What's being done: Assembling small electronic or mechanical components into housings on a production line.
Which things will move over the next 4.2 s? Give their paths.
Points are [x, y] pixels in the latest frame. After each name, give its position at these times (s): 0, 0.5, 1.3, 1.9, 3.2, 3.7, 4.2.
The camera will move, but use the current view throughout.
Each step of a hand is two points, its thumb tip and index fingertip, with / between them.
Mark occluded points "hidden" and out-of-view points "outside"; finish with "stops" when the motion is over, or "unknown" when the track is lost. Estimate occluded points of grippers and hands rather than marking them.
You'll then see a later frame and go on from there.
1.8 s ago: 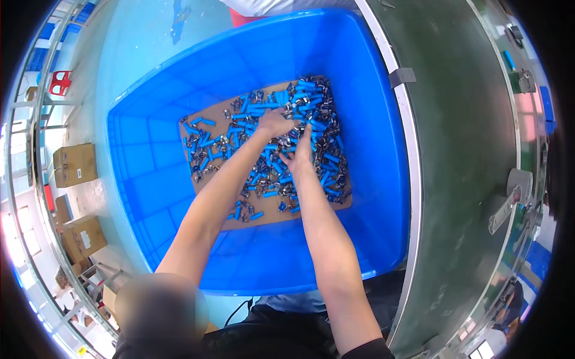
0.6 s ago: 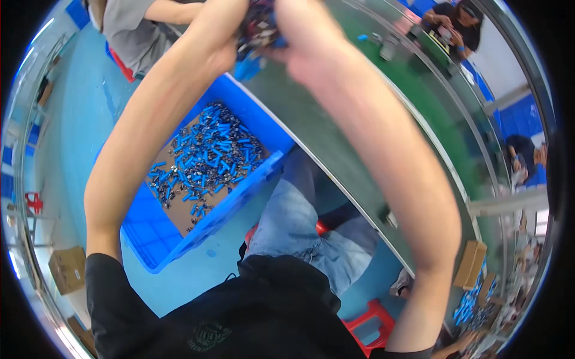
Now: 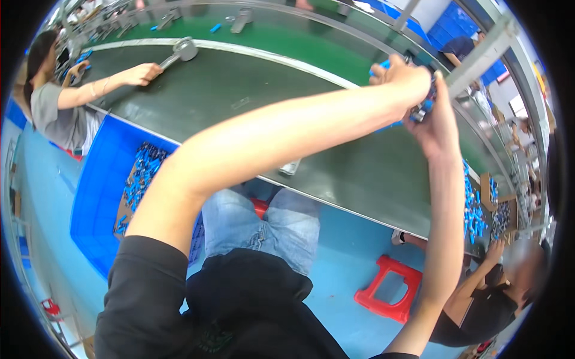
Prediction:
bunch of blue batteries with circuit boards: [415, 97] [390, 150] stops
gray handheld fan housing: [290, 167] [290, 167] [318, 137] [317, 143] stops
blue battery with wired circuit board: hidden hidden [435, 155] [334, 136] hidden [295, 157] [293, 159]
left hand: [412, 73]/[394, 71] [378, 104]/[366, 104] [329, 133]/[330, 109] [334, 119]/[349, 103] [308, 136]/[314, 128] [302, 143]/[313, 128] [300, 147]/[316, 129]
right hand: [434, 70]/[411, 75] [420, 151]/[422, 164] [449, 143]/[445, 138] [354, 113]/[334, 91] [323, 142]/[322, 133] [320, 141]/[323, 138] [322, 143]/[323, 140]

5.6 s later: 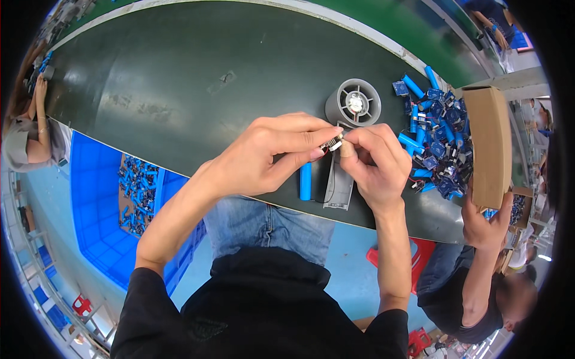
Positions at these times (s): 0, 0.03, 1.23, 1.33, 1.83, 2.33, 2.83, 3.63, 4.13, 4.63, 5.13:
bunch of blue batteries with circuit boards: [435, 139] [435, 139] [435, 139] [435, 139] [435, 139] [435, 139] [435, 139] [417, 150] [433, 153] [457, 159] [457, 159]
gray handheld fan housing: [345, 148] [345, 148] [358, 101] [344, 56] outside outside stops
blue battery with wired circuit board: [305, 180] [306, 180] [259, 172] [170, 86] outside outside stops
blue battery with wired circuit board: hidden hidden hidden hidden hidden hidden hidden hidden [462, 149] [468, 171] [504, 150]
left hand: [312, 154]/[339, 134] [312, 153]/[339, 134] [314, 110]/[332, 77] [302, 75]/[323, 40] outside outside [249, 53]/[230, 65] [410, 109]/[418, 82] [404, 141]/[417, 105] [392, 131]/[402, 99] [391, 126]/[405, 92]
right hand: [344, 139]/[350, 135] [344, 139]/[350, 134] [357, 125]/[358, 121] [359, 98]/[360, 94] outside [297, 16]/[316, 9] [332, 154]/[339, 155] [423, 162]/[448, 144] [423, 163]/[437, 146] [459, 172]/[472, 167] [491, 134]/[494, 133]

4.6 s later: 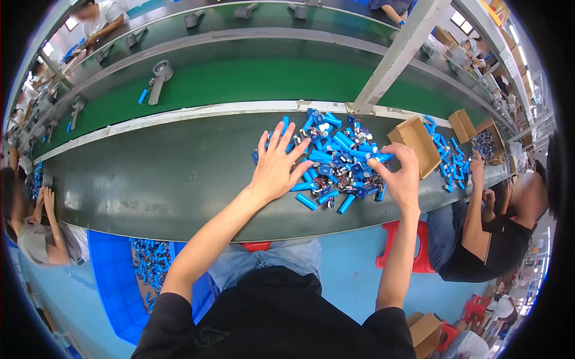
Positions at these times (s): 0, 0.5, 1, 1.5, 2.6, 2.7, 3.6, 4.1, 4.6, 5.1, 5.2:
blue battery with wired circuit board: [382, 158] [395, 126] [391, 134] [387, 142] [355, 152] [356, 150] [357, 124] [348, 116] [341, 117] hidden hidden
blue battery with wired circuit board: hidden hidden hidden hidden hidden hidden hidden [341, 137] [365, 121] [362, 120] [372, 116]
left hand: [309, 164]/[307, 139] [307, 161]/[306, 134] [307, 160]/[306, 135] [365, 151]/[361, 143] [346, 146]/[354, 131] [353, 143]/[363, 128] [358, 112]/[372, 94] [351, 104]/[355, 89] [332, 90]/[328, 80] [344, 124]/[347, 110] [338, 128]/[342, 113]
right hand: [376, 163]/[386, 152] [376, 124]/[382, 120] [389, 119]/[389, 123] [389, 123]/[378, 129] [362, 136]/[354, 144] [363, 135]/[355, 144] [359, 147]/[354, 146] [339, 145]/[343, 121] [368, 127]/[369, 114] [378, 121]/[371, 115] [386, 120]/[375, 113]

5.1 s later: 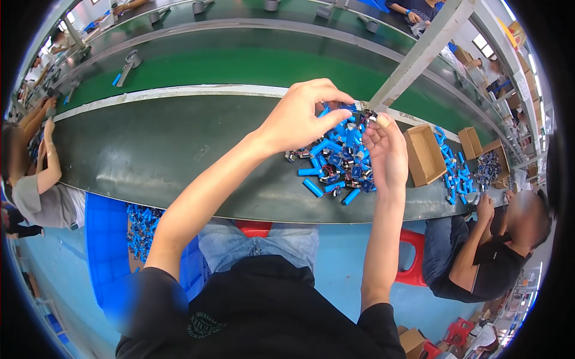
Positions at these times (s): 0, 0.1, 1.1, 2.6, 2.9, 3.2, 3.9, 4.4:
left hand: [347, 118]/[353, 103] [341, 122]/[347, 107] [320, 131]/[319, 118] [356, 138]/[355, 127] [368, 171]/[377, 156] [374, 171]/[378, 154] [375, 169]/[383, 154] [384, 171]/[389, 171]
right hand: [385, 120]/[378, 113] [393, 120]/[382, 112] [372, 161]/[380, 150] [401, 149]/[400, 147] [394, 147]/[392, 145] [388, 164]/[390, 152] [402, 155]/[400, 149] [413, 161]/[411, 153]

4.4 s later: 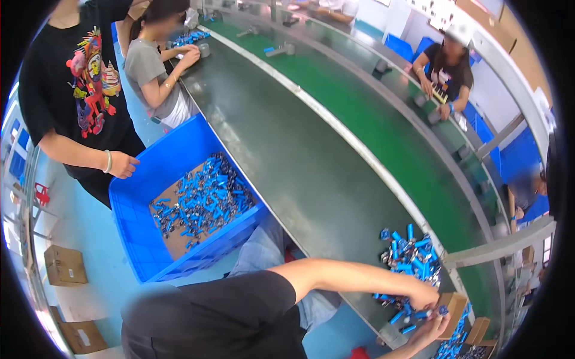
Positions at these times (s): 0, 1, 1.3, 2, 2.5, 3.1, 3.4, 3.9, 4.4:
blue battery with wired circuit board: hidden hidden [438, 258] [438, 267] [445, 269] [461, 281] [411, 328] stops
left hand: [421, 310]/[422, 313] [428, 292]/[434, 288] [433, 267]/[435, 265] [427, 266]/[439, 261] [432, 266]/[436, 266] [412, 266]/[410, 272] [414, 256]/[428, 255] [395, 283]/[406, 273] [406, 285]/[416, 275]
right hand: [441, 317]/[443, 311] [427, 293]/[443, 281] [414, 293]/[433, 280] [432, 275]/[433, 267] [440, 275]/[438, 267] [456, 289]/[456, 283] [447, 297]/[451, 294] [430, 282]/[436, 278] [447, 290]/[447, 284]

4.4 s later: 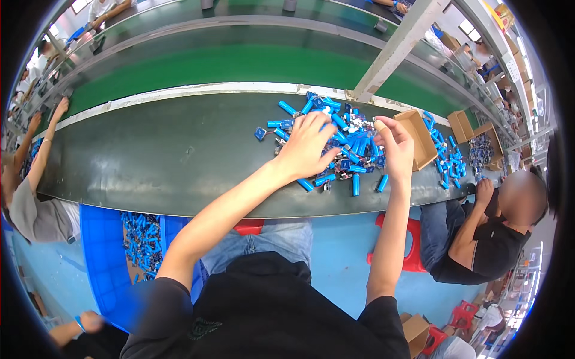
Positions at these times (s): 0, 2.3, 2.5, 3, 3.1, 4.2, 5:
blue battery with wired circuit board: hidden hidden hidden hidden hidden [372, 145] [388, 140]
left hand: [332, 152]/[332, 137] [324, 153]/[330, 142] [333, 151]/[332, 141] [357, 122]/[360, 111] [355, 119]/[359, 107] [281, 148]/[277, 140] [356, 157]/[366, 151]
right hand: [378, 123]/[373, 117] [359, 162]/[365, 151] [343, 165]/[351, 154] [393, 144]/[399, 132] [391, 141]/[397, 130] [382, 144]/[375, 139] [401, 139]/[389, 129]

